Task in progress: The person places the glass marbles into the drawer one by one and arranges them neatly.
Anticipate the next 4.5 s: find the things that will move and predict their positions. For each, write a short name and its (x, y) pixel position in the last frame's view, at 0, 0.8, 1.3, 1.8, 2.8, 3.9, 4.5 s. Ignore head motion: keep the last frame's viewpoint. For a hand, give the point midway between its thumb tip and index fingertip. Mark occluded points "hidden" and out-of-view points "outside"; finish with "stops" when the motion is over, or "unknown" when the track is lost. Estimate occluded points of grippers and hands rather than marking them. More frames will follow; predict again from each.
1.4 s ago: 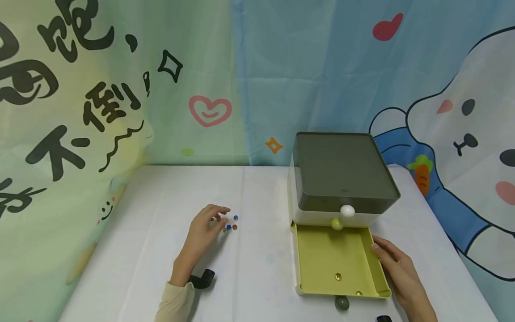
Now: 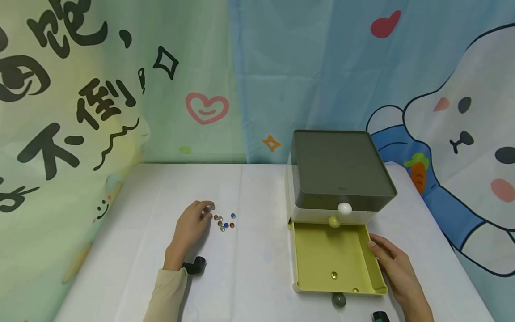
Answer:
green-tinted glass marble: (212, 207) (213, 205) (213, 205) (227, 209) (270, 220) (308, 234) (327, 246)
left hand: (220, 208) (221, 206) (221, 205) (235, 208) (276, 220) (313, 232) (330, 244)

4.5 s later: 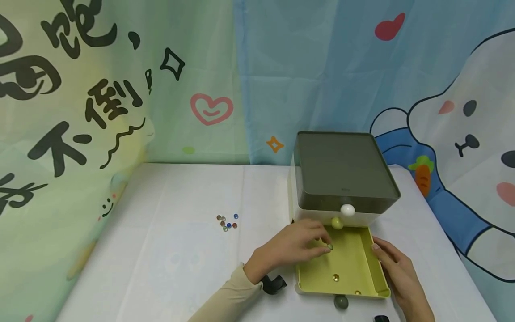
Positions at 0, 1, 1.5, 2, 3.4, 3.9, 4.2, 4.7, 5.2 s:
green-tinted glass marble: (330, 247) (324, 251) hidden hidden (331, 273) stops
left hand: (333, 246) (327, 248) (325, 248) (323, 250) (325, 246) (314, 240) (305, 234) (286, 227) (266, 224)

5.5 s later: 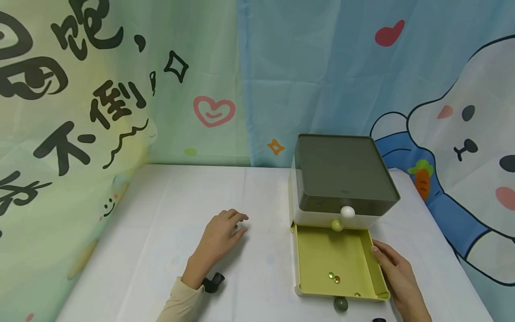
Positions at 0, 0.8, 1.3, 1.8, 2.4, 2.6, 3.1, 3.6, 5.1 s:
amber glass marble: hidden hidden hidden (220, 225) (217, 227) (219, 227) (227, 228) (236, 228) (276, 231)
left hand: (254, 223) (241, 222) (236, 224) (229, 225) (226, 228) (228, 229) (236, 230) (245, 230) (283, 231)

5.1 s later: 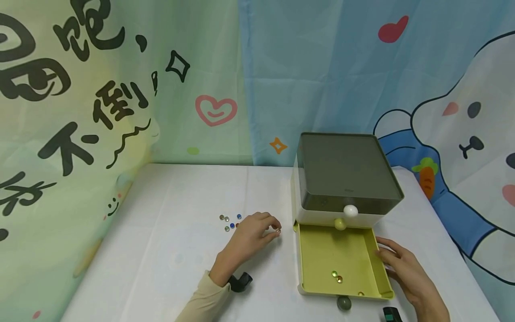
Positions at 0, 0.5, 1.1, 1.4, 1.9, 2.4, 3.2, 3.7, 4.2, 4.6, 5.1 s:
amber glass marble: (278, 230) (301, 238) (324, 250) (331, 252) hidden hidden (326, 253) (336, 276) stops
left hand: (285, 230) (308, 236) (328, 248) (334, 251) (336, 246) (332, 244) (331, 247) (327, 245) (319, 237) (306, 227) (279, 214)

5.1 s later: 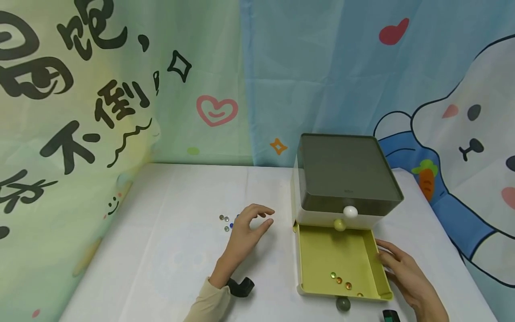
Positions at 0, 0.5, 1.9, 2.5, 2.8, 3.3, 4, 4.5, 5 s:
brownish glass marble: (221, 217) (221, 217) (222, 219) (222, 217) (227, 214) (256, 218) (299, 235) (319, 244) (333, 250)
left hand: (279, 215) (247, 211) (229, 218) (230, 215) (236, 214) (264, 217) (306, 233) (326, 243) (337, 248)

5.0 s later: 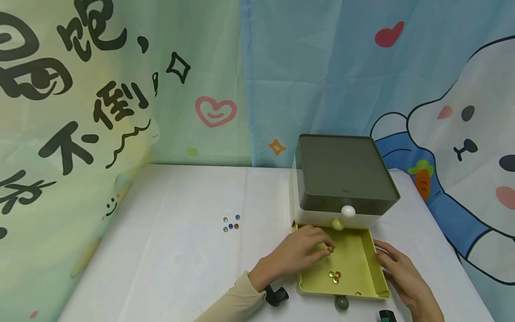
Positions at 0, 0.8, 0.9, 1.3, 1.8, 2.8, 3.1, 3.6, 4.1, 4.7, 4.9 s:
brownish glass marble: (331, 249) (328, 255) (327, 255) (325, 256) (328, 263) (337, 283) stops
left hand: (335, 248) (333, 253) (332, 253) (328, 254) (329, 252) (327, 243) (322, 242) (303, 231) (273, 224) (241, 215) (236, 216)

